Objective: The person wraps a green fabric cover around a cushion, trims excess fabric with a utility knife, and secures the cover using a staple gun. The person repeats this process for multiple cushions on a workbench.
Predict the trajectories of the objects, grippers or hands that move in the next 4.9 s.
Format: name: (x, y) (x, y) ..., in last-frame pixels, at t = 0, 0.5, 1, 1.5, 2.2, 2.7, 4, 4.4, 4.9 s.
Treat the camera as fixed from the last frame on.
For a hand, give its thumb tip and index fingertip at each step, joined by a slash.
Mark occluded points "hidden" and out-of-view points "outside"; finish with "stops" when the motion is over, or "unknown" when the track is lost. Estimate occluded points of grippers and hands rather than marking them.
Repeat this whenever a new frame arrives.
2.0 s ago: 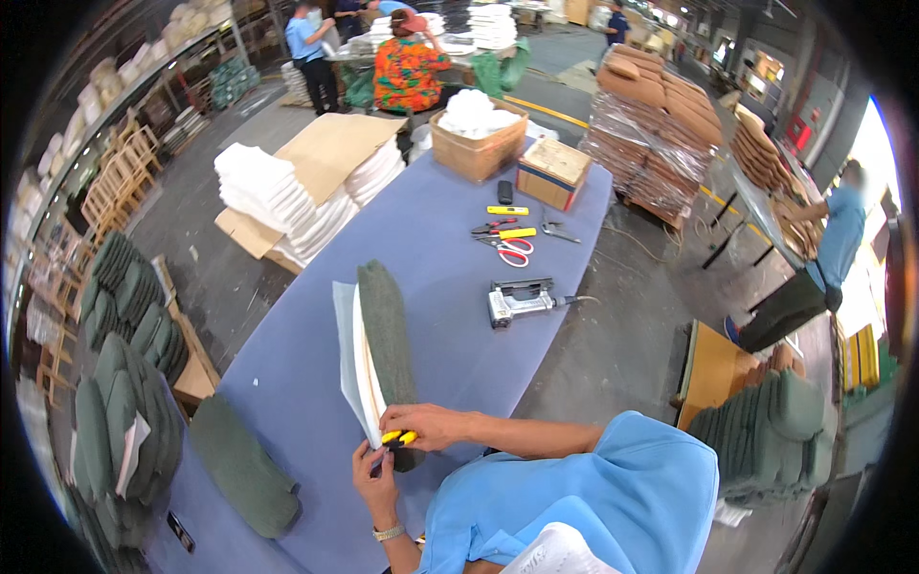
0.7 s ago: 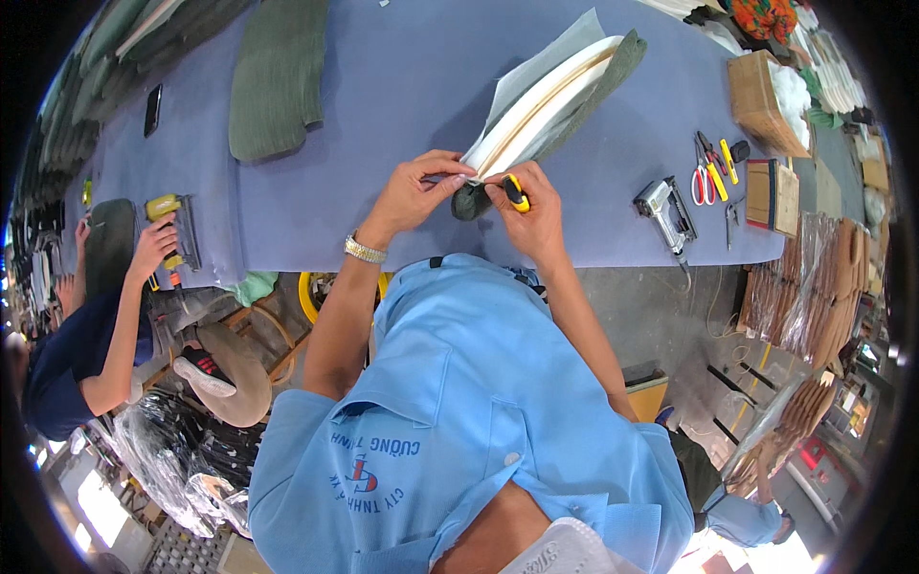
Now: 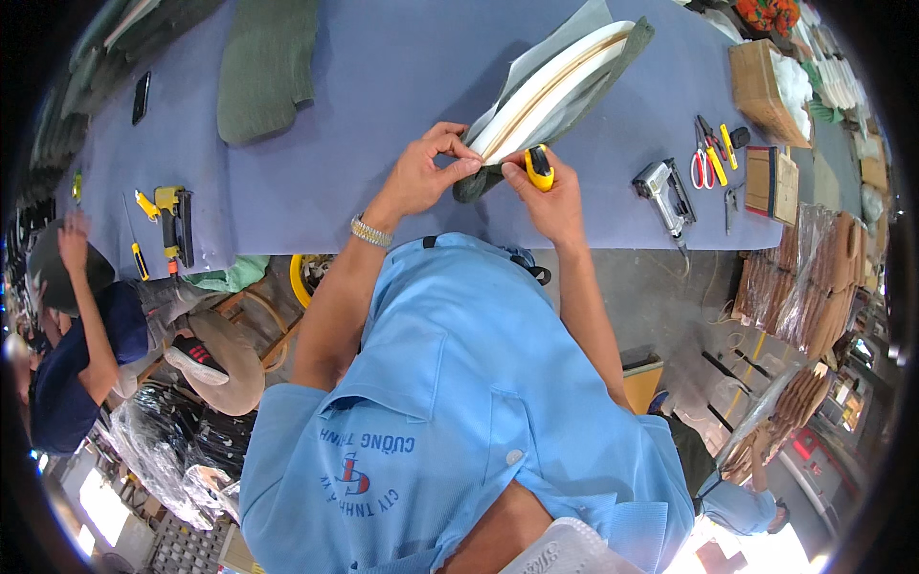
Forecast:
cushion with green fabric cover and white foam: (553, 98) (558, 97) (571, 88) (570, 101) (568, 102) (569, 108) (561, 101) (568, 96) (570, 103)
large yellow utility knife: (538, 168) (581, 128) (558, 145) (564, 154) (560, 151) (565, 154) (576, 144) (560, 143) (560, 153)
left hand: (477, 166)/(475, 162) (494, 181)/(491, 176) (496, 179)/(494, 176) (492, 184)/(492, 179) (489, 183)/(485, 179) (488, 187)/(484, 185) (472, 173)/(468, 178) (477, 176)/(472, 177) (483, 187)/(482, 182)
right hand: (502, 170)/(505, 166) (604, 83)/(560, 83) (585, 99)/(561, 100) (580, 112)/(568, 125) (565, 111)/(557, 121) (576, 117)/(569, 124) (598, 105)/(576, 119) (566, 106)/(557, 113) (570, 119)/(560, 127)

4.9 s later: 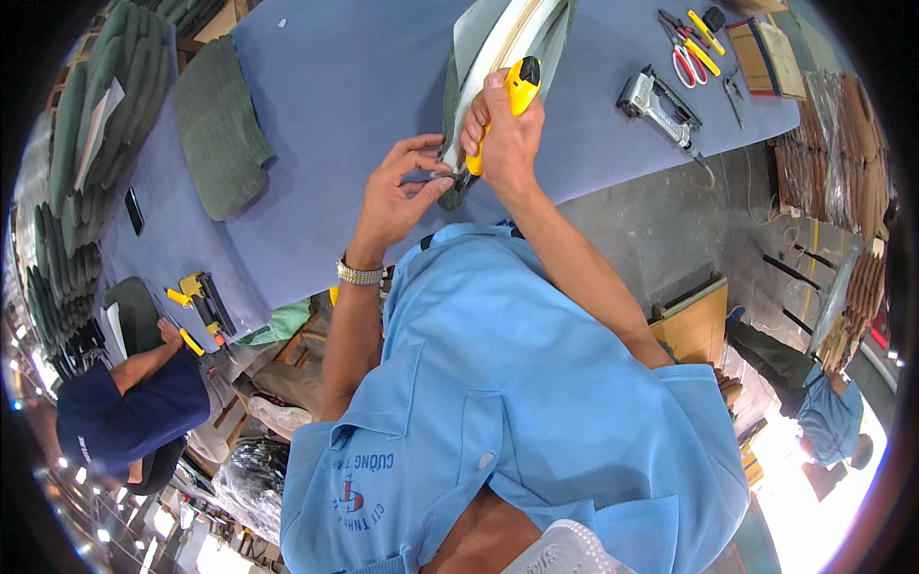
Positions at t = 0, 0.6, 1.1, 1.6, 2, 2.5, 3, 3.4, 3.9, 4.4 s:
cushion with green fabric cover and white foam: (497, 55) (494, 62) (501, 56) (488, 41) (483, 51) (482, 50) (468, 199) (470, 113) (459, 98) (463, 70)
large yellow utility knife: (501, 112) (498, 112) (510, 104) (501, 89) (465, 117) (488, 128) (497, 122) (503, 62) (457, 34) (499, 41)
left hand: (446, 176)/(444, 171) (440, 180)/(434, 178) (439, 178)/(435, 174) (467, 185)/(431, 143) (464, 183)/(408, 132) (455, 171)/(429, 134) (333, 193)/(347, 135) (422, 105)/(381, 79) (411, 53)/(420, 49) (460, 42)/(403, 49)
right hand: (493, 73)/(490, 85) (492, 71)/(487, 83) (510, 60)/(504, 76) (502, 39)/(493, 48) (457, 135)/(458, 104) (476, 146)/(473, 131) (475, 160)/(465, 99) (473, 79)/(495, 71) (436, 44)/(451, 49) (474, 10)/(462, 33)

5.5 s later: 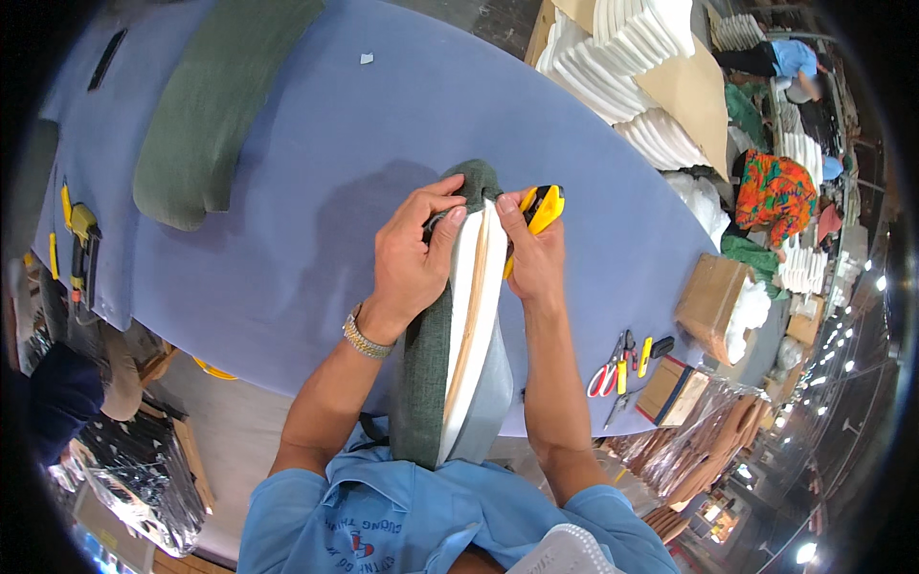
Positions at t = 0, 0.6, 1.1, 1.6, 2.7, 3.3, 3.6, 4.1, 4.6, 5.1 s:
cushion with green fabric cover and white foam: (462, 323) (465, 317) (472, 319) (465, 317) (458, 315) (456, 316) (456, 318) (457, 322) (448, 321) (444, 319)
large yellow utility knife: (536, 220) (551, 221) (582, 250) (547, 280) (501, 293) (498, 292) (491, 296) (490, 301) (515, 297) (500, 294)
left hand: (459, 209)/(458, 200) (468, 224)/(456, 211) (481, 232)/(458, 212) (465, 227)/(452, 215) (436, 224)/(427, 214) (440, 226)/(431, 216) (441, 223)/(430, 214) (439, 217)/(432, 213) (435, 229)/(440, 192) (431, 215)/(429, 189)
right hand: (499, 195)/(497, 206) (515, 214)/(518, 189) (586, 260)/(599, 210) (536, 263)/(545, 247) (487, 267)/(496, 255) (487, 261)/(498, 255) (475, 269)/(487, 259) (478, 278)/(488, 270) (509, 264)/(513, 253) (490, 261)/(494, 251)

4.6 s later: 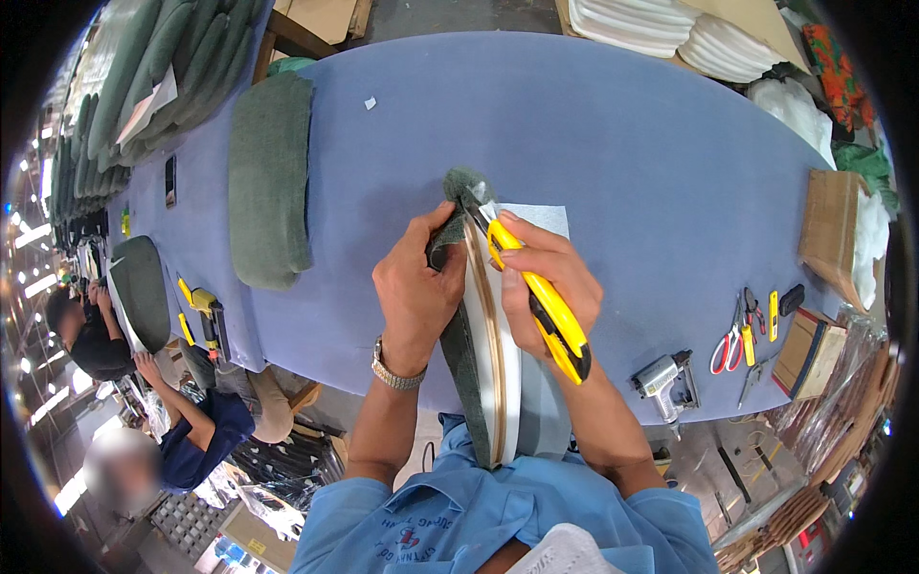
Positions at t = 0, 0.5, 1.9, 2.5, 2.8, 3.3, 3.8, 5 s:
cushion with green fabric cover and white foam: (487, 327) (485, 326) (501, 328) (513, 335) (505, 324) (413, 345) (401, 349) (405, 365)
large yellow utility knife: (536, 294) (526, 293) (657, 272) stops
left hand: (455, 243)/(444, 209) (448, 231)/(437, 208) (481, 247)/(464, 208) (473, 136)/(509, 172) (419, 126)/(462, 167) (287, 424)/(315, 395) (368, 392)/(383, 368) (407, 408)/(382, 391)
right hand: (511, 264)/(508, 252) (497, 264)/(496, 253) (525, 250)/(515, 204) (547, 279)/(576, 233) (541, 368)/(539, 360) (448, 268)/(455, 246) (393, 381)/(385, 364) (402, 382)/(417, 381)

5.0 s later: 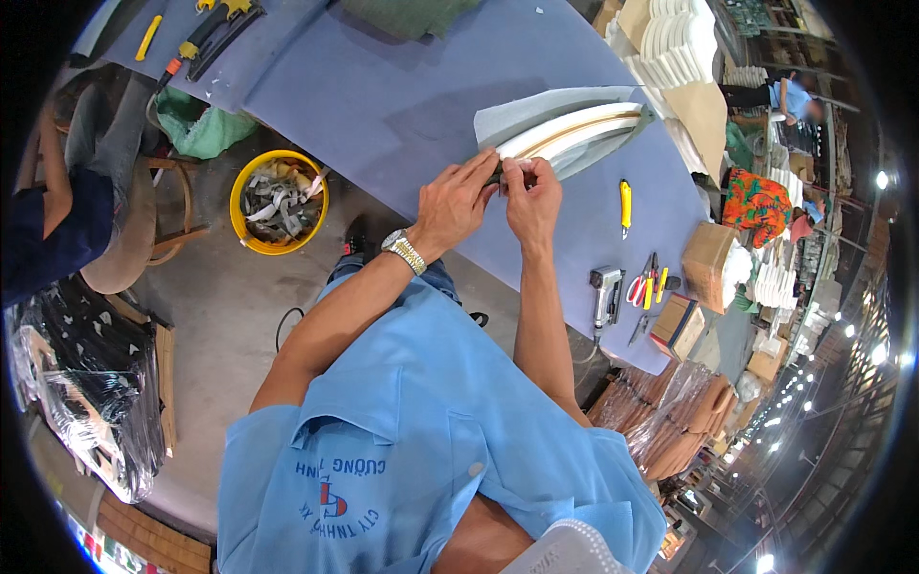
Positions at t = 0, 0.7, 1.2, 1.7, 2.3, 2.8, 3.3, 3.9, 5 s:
cushion with green fabric cover and white foam: (566, 135) (551, 140) (559, 138) (555, 137) (564, 159) (566, 159) (570, 165) (566, 164) (567, 152)
silver pneumatic staple gun: (606, 294) (606, 294) (606, 294) (606, 294) (600, 292) (578, 284) (546, 245) (542, 243) (529, 239)
left hand: (491, 189)/(497, 155) (476, 206)/(460, 169) (482, 200)/(478, 156) (492, 178)/(462, 149) (503, 201)/(474, 168) (497, 202)/(472, 164) (501, 214)/(483, 168) (488, 224)/(484, 165) (481, 202)/(476, 155)
right hand: (507, 161)/(512, 170) (512, 178)/(515, 187) (507, 180)/(506, 182) (498, 181)/(491, 183) (584, 311)/(609, 294) (573, 282)/(578, 274) (525, 261)/(528, 246) (522, 264)/(526, 233) (505, 260)/(515, 234)

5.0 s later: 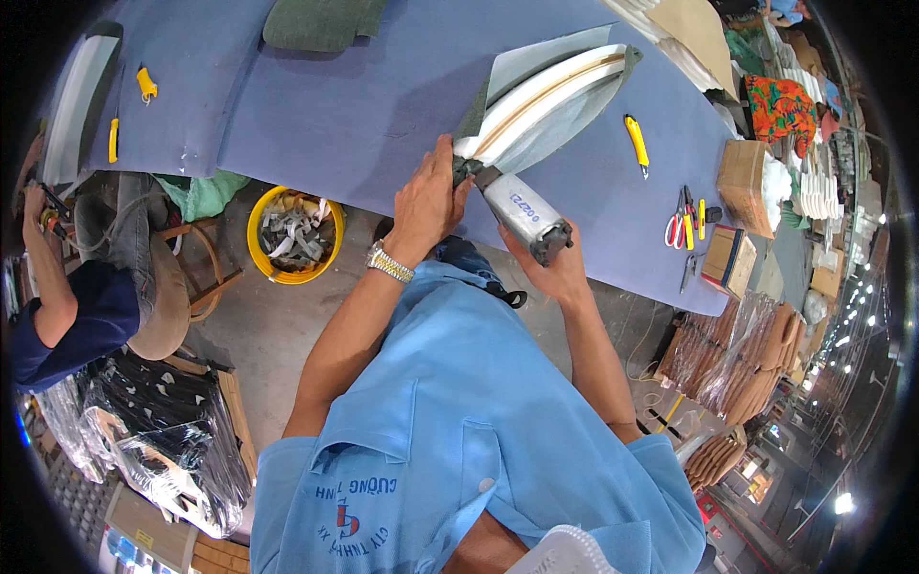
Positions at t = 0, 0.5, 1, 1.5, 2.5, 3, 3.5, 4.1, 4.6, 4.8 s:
cushion with green fabric cover and white foam: (541, 105) (544, 105) (541, 111) (537, 108) (515, 103) (458, 95) (523, 126) (533, 133) (524, 130) (524, 87)
silver pneumatic staple gun: (520, 212) (505, 199) (508, 202) (571, 247) hidden hidden (641, 224) (641, 224) (641, 224) hidden
left hand: (466, 184)/(446, 138) (459, 194)/(446, 137) (465, 196)/(453, 140) (488, 174)/(456, 138) (435, 156)/(427, 114) (452, 114)/(459, 102) (520, 95)/(495, 76) (516, 172)/(505, 146) (664, 162)/(655, 117) (813, 472)/(834, 414)
right hand: (502, 240)/(507, 210) (495, 241)/(496, 205) (503, 241)/(505, 206) (561, 266)/(575, 248) (620, 91)/(607, 93) (527, 194)/(518, 175) (547, 119)/(530, 100) (536, 157)/(578, 108) (529, 151)/(559, 98) (528, 151)/(560, 99)

